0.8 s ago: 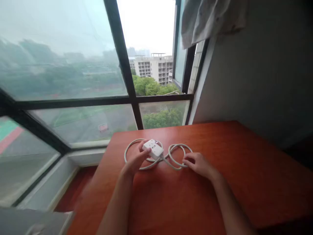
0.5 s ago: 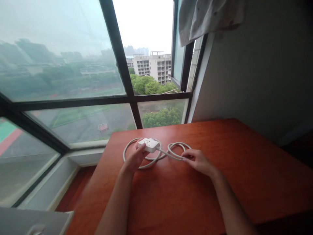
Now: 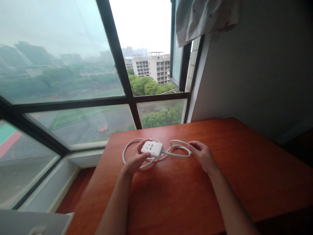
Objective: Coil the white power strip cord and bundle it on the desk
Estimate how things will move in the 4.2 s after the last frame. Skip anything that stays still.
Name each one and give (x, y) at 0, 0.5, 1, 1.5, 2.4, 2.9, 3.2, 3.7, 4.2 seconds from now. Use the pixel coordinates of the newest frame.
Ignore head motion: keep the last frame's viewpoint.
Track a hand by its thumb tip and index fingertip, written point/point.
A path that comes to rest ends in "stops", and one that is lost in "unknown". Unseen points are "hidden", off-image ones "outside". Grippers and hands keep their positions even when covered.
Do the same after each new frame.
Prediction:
white power strip with cord and plug: (155, 150) (160, 149) (168, 158) (169, 156) (175, 162) (173, 160) (173, 159) (173, 164) (172, 153)
left hand: (151, 153)/(151, 141) (160, 153)/(158, 142) (169, 167)/(167, 152) (172, 163)/(168, 151) (180, 174)/(176, 160) (178, 164)/(175, 158) (178, 161)/(176, 159) (173, 153)/(175, 151) (171, 152)/(170, 153)
right hand: (189, 146)/(188, 145) (190, 144)/(190, 144) (195, 142)/(195, 141) (196, 144)/(195, 141) (184, 152)/(183, 151) (180, 158)/(180, 154) (182, 173)/(183, 180) (185, 163)/(182, 157) (216, 167)/(213, 161)

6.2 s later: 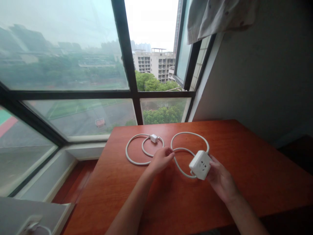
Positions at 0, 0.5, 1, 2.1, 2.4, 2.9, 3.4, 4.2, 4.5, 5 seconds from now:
white power strip with cord and plug: (177, 151) (178, 162) (176, 162) (170, 154) (165, 150) stops
left hand: (175, 155)/(174, 156) (174, 159)/(177, 152) (168, 151)/(170, 149) unknown
right hand: (210, 160)/(204, 153) (193, 173)/(189, 167) (184, 167)/(189, 175) (176, 163)/(178, 164) (170, 159)/(172, 159) (178, 142)/(178, 148) (179, 148)/(177, 150) (192, 145)/(192, 146) (191, 147)/(190, 143) (192, 145)/(191, 142)

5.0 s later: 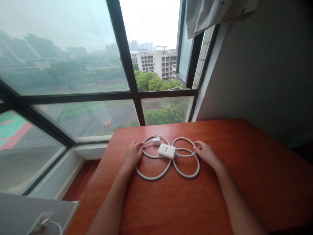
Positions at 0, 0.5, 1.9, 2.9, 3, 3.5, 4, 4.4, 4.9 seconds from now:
left hand: (142, 147)/(144, 145) (142, 145)/(144, 143) (148, 156)/(150, 157) (158, 159)/(159, 158) (159, 158)/(161, 158) (157, 154)/(159, 156) (155, 151)/(158, 152) (149, 149)/(152, 145) (145, 150)/(144, 151)
right hand: (195, 147)/(194, 143) (172, 159)/(169, 145) (188, 146)/(179, 140) (181, 150)/(183, 151) (176, 156)/(181, 159) (174, 168)/(175, 168) (174, 176)/(177, 176) (185, 150)/(185, 152) (195, 148)/(194, 149)

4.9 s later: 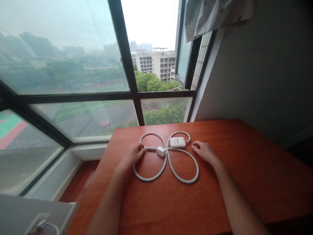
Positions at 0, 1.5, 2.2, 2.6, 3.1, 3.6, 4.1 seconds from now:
left hand: (144, 150)/(143, 150) (135, 157)/(129, 160) (139, 142)/(137, 147) (142, 141)/(141, 142) (155, 146)/(154, 145) (157, 146)/(158, 143) (159, 146)/(160, 142)
right hand: (193, 147)/(192, 148) (193, 146)/(192, 148) (170, 144)/(167, 139) (156, 143)/(154, 147) (168, 138)/(168, 138) (166, 139)/(167, 140) (165, 140)/(166, 141)

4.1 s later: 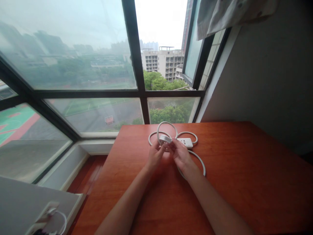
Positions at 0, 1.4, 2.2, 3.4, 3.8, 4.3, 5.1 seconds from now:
white power strip with cord and plug: (173, 146) (173, 149) (173, 150) (172, 154) (176, 154) (179, 153) (172, 158)
left hand: (166, 144)/(167, 141) (147, 135)/(156, 136) (159, 140)/(156, 140) (154, 146)/(156, 140) (150, 141)/(151, 136) (151, 140)/(151, 136) (148, 137)/(148, 135)
right hand: (172, 139)/(172, 140) (168, 142)/(169, 141) (172, 140)/(171, 139) (174, 149)/(172, 145) (185, 143)/(183, 139) (195, 145)/(193, 140) (202, 184)/(192, 179)

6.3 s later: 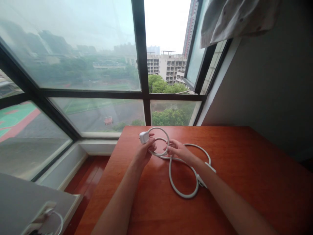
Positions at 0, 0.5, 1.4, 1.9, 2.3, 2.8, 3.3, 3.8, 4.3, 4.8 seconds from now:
white power strip with cord and plug: (172, 159) (173, 158) (173, 159) (177, 160) (181, 164) (182, 164) (178, 160) (177, 160) stops
left hand: (156, 139)/(155, 136) (156, 143)/(158, 133) (150, 137)/(154, 136) (156, 139)/(157, 140) (157, 137)/(157, 140) stops
right hand: (167, 145)/(167, 143) (172, 140)/(171, 138) (170, 144)/(172, 146) (176, 132)/(175, 136) (177, 129)/(176, 135) (181, 136)/(183, 141) (179, 133)/(180, 139) (179, 134)/(178, 138) (177, 133)/(177, 136) (177, 135)/(175, 139)

